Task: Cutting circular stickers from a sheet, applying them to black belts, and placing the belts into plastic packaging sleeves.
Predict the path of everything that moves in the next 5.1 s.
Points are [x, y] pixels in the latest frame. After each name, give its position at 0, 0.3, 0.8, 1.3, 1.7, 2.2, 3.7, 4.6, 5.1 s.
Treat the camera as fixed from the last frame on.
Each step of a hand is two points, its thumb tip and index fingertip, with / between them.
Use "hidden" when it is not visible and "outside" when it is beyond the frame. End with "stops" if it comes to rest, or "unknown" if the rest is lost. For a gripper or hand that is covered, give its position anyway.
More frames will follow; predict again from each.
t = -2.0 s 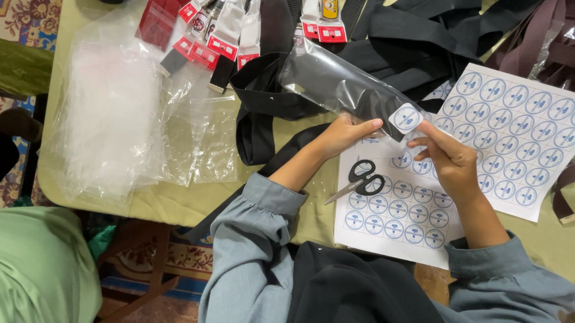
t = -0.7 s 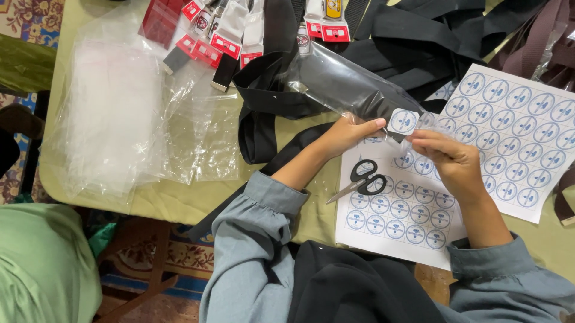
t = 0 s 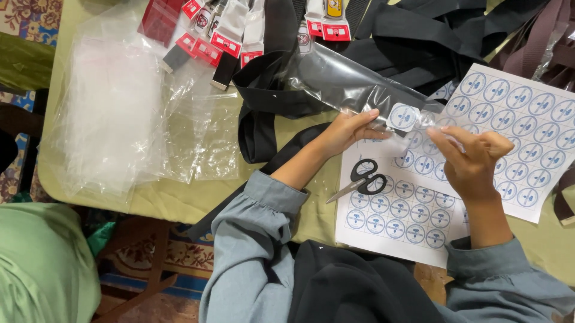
black tie in clear plastic sleeve with round sticker: [356, 88] [358, 90] [362, 95] [366, 93] [366, 94] [365, 93] [365, 96] [377, 119] [405, 167]
left hand: [377, 112]/[386, 125] [378, 115]/[388, 132] [382, 119]/[396, 127] [388, 127]/[403, 133] [388, 124]/[399, 140] [390, 129]/[400, 142] [389, 125]/[398, 121] [405, 163]/[406, 131] [388, 128]/[407, 143]
right hand: [447, 135]/[430, 131] [447, 138]/[431, 140] [437, 151]/[415, 136] [440, 138]/[419, 127] [447, 143]/[411, 133] [432, 138]/[416, 125] [406, 148]/[399, 141] [451, 133]/[498, 121] [479, 131]/[502, 95]

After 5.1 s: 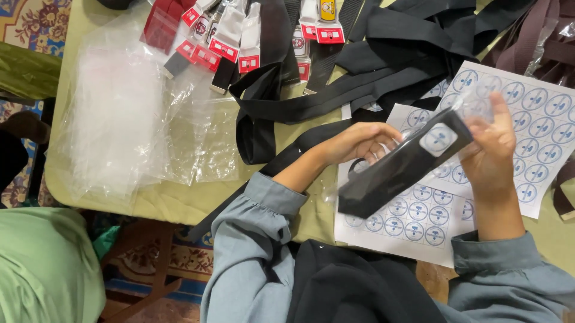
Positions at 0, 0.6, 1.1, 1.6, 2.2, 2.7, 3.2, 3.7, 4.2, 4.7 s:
black tie in clear plastic sleeve with round sticker: [402, 166] [381, 177] [379, 179] [381, 186] [378, 185] [387, 186] [383, 186] [390, 184] [382, 177] [379, 176]
left hand: [382, 126]/[402, 141] [382, 118]/[392, 114] [386, 121]/[394, 118] [391, 135]/[401, 129] [376, 122]/[372, 110] [376, 132]/[389, 124] [386, 126]/[392, 122] [391, 135]/[393, 119] [388, 131]/[387, 111] [385, 128]/[385, 108]
right hand: [472, 128]/[495, 93] [417, 140]/[440, 113] [407, 149]/[415, 142] [421, 136]/[416, 126] [421, 134]/[415, 130] [418, 134]/[420, 133] [426, 138]/[423, 139] [436, 136]/[435, 131] [444, 140]/[430, 116] [418, 139]/[424, 120]

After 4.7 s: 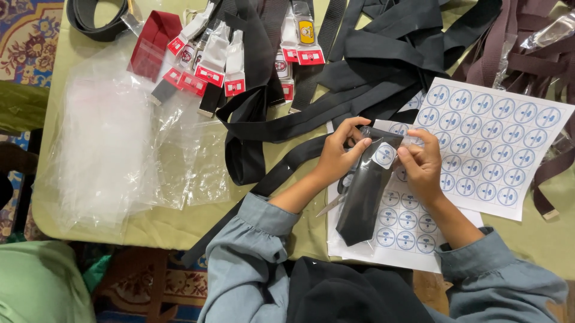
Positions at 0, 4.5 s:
left hand: [368, 140]/[367, 122] [267, 99]/[248, 88]
right hand: [400, 149]/[405, 131] [507, 183]/[521, 158]

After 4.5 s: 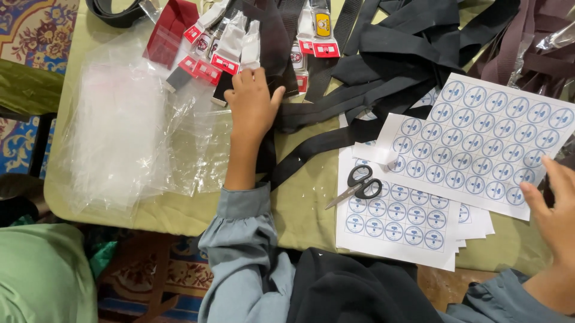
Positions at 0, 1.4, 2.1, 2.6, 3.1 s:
long unwrapped black tie: [292, 115] [413, 99] [439, 91] [356, 74] [345, 39]
left hand: [282, 90]/[263, 79] [315, 102]/[345, 77] [342, 96]/[324, 63] [316, 41]/[306, 39] [258, 35]/[264, 13]
right hand: [519, 182]/[534, 158] [497, 130]/[470, 69] unknown

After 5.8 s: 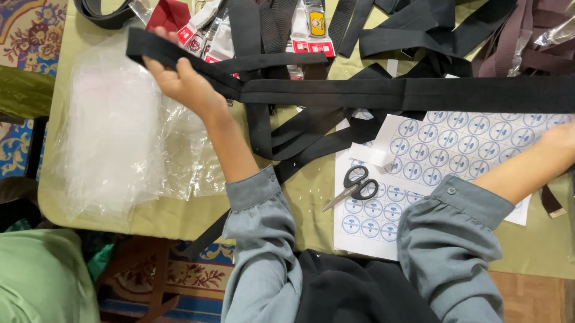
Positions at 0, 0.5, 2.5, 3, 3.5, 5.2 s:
long unwrapped black tie: [377, 93] [395, 96] [407, 96] [402, 97] [398, 95] [373, 97]
left hand: [186, 64]/[148, 39] [336, 58]/[379, 39] [275, 74]/[268, 51] [252, 103]/[251, 81] [248, 76]/[248, 80] [203, 69]/[201, 58]

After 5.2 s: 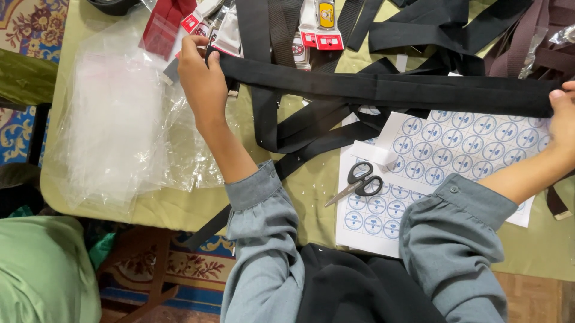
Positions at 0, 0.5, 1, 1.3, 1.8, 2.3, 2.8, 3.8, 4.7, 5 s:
long unwrapped black tie: [382, 90] [377, 87] [393, 88] [473, 92] [474, 92] [421, 88] [430, 91] [428, 91] [423, 98] [419, 100]
left hand: [211, 55]/[209, 43] [202, 57]/[203, 47] [272, 32]/[263, 16] [358, 52]/[352, 26] [395, 94]/[395, 50] [336, 81]/[353, 69] [347, 117]/[332, 80] [329, 74]/[331, 65] [300, 76]/[325, 61] [309, 66]/[319, 50]
right hand: [556, 91]/[562, 85] [542, 87]/[553, 79] [546, 40]/[539, 31] [406, 53]/[399, 29] [388, 55]/[385, 57] [422, 50]/[426, 32] [457, 75]/[457, 63] [438, 81]/[432, 75] [416, 91]/[412, 79] [413, 88]/[411, 83]

